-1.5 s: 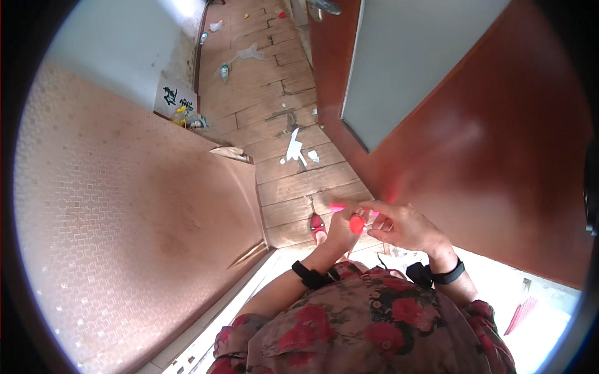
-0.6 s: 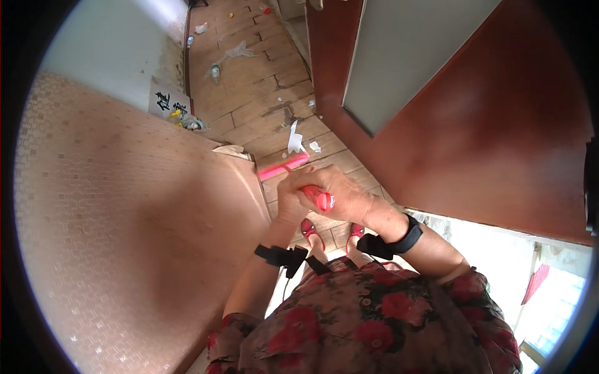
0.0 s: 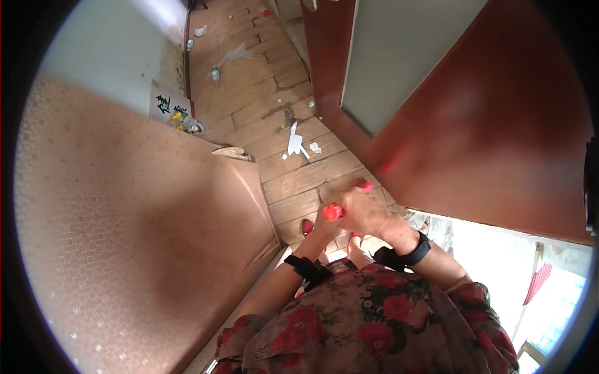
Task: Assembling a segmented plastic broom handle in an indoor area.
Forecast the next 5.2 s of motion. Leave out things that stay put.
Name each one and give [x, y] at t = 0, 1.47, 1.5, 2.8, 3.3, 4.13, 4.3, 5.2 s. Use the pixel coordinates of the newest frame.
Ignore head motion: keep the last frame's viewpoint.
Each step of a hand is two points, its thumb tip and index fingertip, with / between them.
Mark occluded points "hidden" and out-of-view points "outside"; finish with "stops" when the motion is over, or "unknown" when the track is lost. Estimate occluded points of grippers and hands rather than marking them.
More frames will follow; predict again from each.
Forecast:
red plastic broom: [337, 209] [275, 117] [277, 113] [322, 124] [356, 174] [264, 105] [264, 109] [231, 82]
small crumpled white paper: [315, 148] [315, 148] [315, 148] [315, 148] [315, 148] [302, 136] [259, 114] [259, 114]
left hand: [352, 213]/[351, 205] [307, 120]/[306, 118] [309, 116]/[309, 114] [334, 106]/[321, 116] [336, 141]/[339, 135] [191, 73]/[199, 86] [187, 73]/[196, 86] [155, 60]/[161, 73]
right hand: [339, 219]/[334, 210] [294, 81]/[295, 88] [298, 75]/[298, 83] [319, 146]/[317, 128] [345, 187]/[350, 188] [257, 115]/[256, 121] [256, 119]/[256, 126] [219, 96]/[220, 100]

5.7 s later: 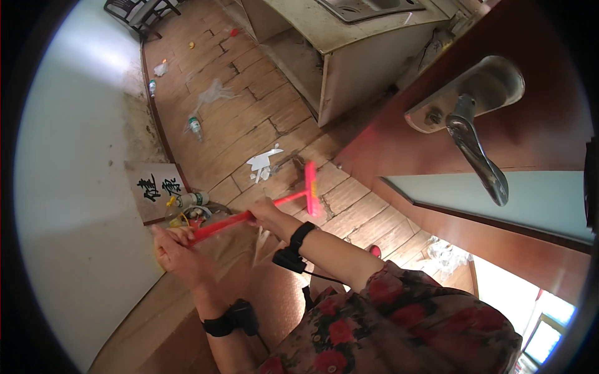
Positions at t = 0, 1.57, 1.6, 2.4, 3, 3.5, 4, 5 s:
red plastic broom: [262, 209] [218, 178] [215, 178] [206, 172] [203, 185] [193, 166] [194, 155] [173, 149]
left hand: [154, 227]/[175, 243] [128, 224]/[144, 230] [125, 224]/[141, 230] [117, 220]/[133, 225] [111, 213]/[128, 221] [99, 216]/[117, 224] [109, 192]/[125, 197] [98, 189]/[112, 193]
right hand: [243, 205]/[246, 208] [213, 192]/[217, 195] [210, 192]/[214, 195] [203, 189]/[206, 192] [202, 200]/[203, 204] [189, 185]/[191, 188] [193, 174]/[194, 177] [178, 165]/[179, 170]

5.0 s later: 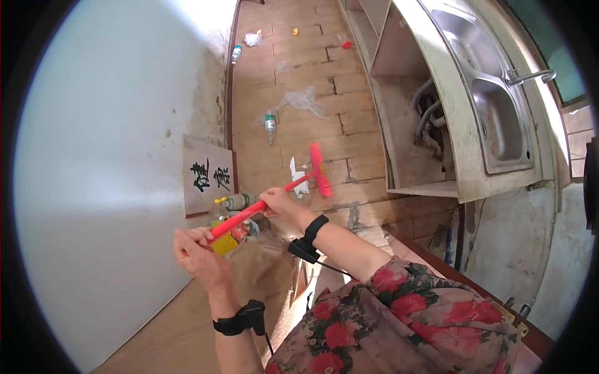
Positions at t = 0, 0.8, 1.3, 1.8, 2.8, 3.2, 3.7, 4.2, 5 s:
red plastic broom: [273, 196] [260, 197] [290, 171] [309, 153] [318, 122] [289, 147] [290, 110] [278, 104] [265, 83]
large torn white paper: [299, 180] [299, 180] [299, 180] [299, 180] [297, 135] [302, 125] stops
left hand: [174, 230]/[197, 243] [226, 157]/[226, 171] [298, 172]/[286, 164] [329, 161]/[317, 155] [337, 131]/[333, 131] [308, 153]/[302, 149] [306, 122]/[302, 116] [292, 117]/[288, 113] [279, 100]/[280, 91]
right hand: [259, 195]/[258, 200] [260, 215]/[265, 212] [289, 179]/[290, 177] [316, 127]/[312, 130] [335, 101]/[330, 103] [295, 127]/[296, 133] [300, 100]/[296, 99] [285, 87]/[282, 86] [266, 80]/[265, 78]

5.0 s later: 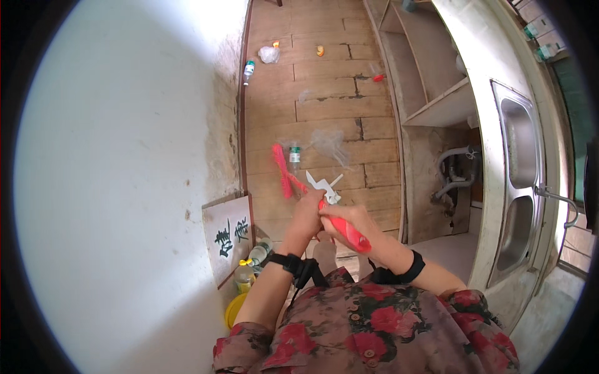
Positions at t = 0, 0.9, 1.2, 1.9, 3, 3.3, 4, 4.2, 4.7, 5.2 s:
red plastic broom: [314, 196] [349, 226] [368, 248] [374, 235] [332, 216] [341, 190] [318, 164] [322, 179] [332, 190] [348, 200]
clear bottle with green label: [295, 158] [295, 158] [295, 158] [295, 158] [295, 158] [298, 126] [330, 81] [342, 79] [362, 75] [370, 75]
left hand: [324, 206]/[324, 192] [349, 230]/[345, 218] [375, 251]/[373, 243] [375, 237]/[371, 229] [334, 219]/[329, 214] [347, 194]/[344, 184] [326, 178]/[325, 167] [329, 190]/[327, 178] [338, 201]/[338, 191] [358, 206]/[358, 200]
right hand: [325, 220]/[323, 213] [370, 252]/[370, 245] [389, 261]/[382, 256] [400, 262]/[398, 257] [345, 223]/[344, 221] [356, 205]/[351, 198] [329, 172]/[326, 169] [327, 200]/[324, 191] [344, 203]/[341, 192] [351, 212]/[358, 183]

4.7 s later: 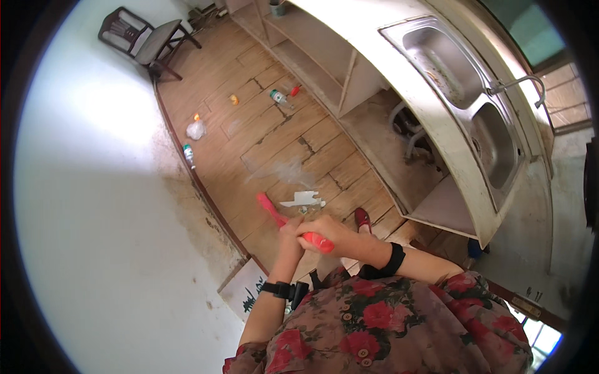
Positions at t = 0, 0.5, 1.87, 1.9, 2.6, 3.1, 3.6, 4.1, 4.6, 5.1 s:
red plastic broom: [295, 230] [312, 230] [303, 203] [303, 204] [300, 199] [299, 191] [337, 147] [351, 126] [351, 129] [328, 135]
left hand: [310, 231]/[306, 223] [322, 232]/[320, 225] [267, 214]/[270, 218] [268, 216]/[270, 219] [259, 212]/[262, 217] [256, 209]/[260, 214] [297, 157]/[304, 159] [316, 110]/[322, 117] [323, 136]/[328, 134] [294, 137]/[298, 138]
right hand: [303, 241]/[297, 232] [322, 237]/[312, 211] [287, 211]/[291, 205] [287, 214]/[291, 206] [288, 210]/[291, 205] [289, 203]/[292, 199] [327, 155]/[329, 151] [337, 134]/[337, 134] [339, 144]/[344, 139] [324, 140]/[324, 140]

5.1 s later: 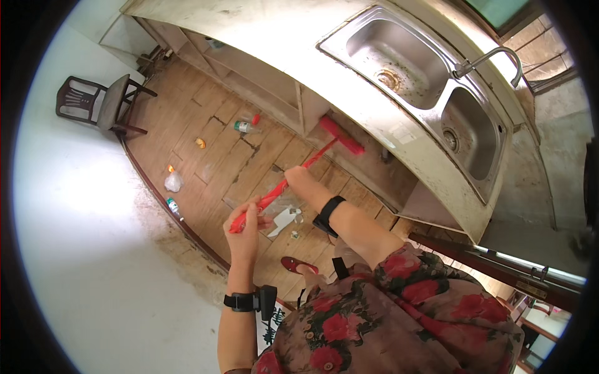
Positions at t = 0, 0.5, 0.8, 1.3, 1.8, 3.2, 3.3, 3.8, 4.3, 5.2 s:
red plastic broom: [290, 179] [317, 156] [329, 149] [322, 177] [312, 207] [287, 214] [293, 216] [260, 237] [295, 259] [256, 281]
flat beige scrap: hidden hidden hidden hidden [322, 167] [263, 156] stops
left hand: [252, 204]/[258, 200] [292, 212]/[295, 203] [312, 200]/[314, 190] [314, 243]/[314, 233] [282, 263]/[286, 256] [268, 263]/[271, 256] [264, 258]/[268, 251] [239, 292]/[240, 286] [264, 291]/[267, 286] [226, 314]/[229, 309]
right hand: [290, 178]/[290, 178] [307, 168]/[308, 160] [322, 156]/[325, 150] [308, 192]/[312, 183] [308, 214]/[306, 209] [285, 222]/[285, 221] [291, 221]/[291, 221] [251, 248]/[256, 246] [298, 257]/[298, 254] [255, 283]/[256, 280]

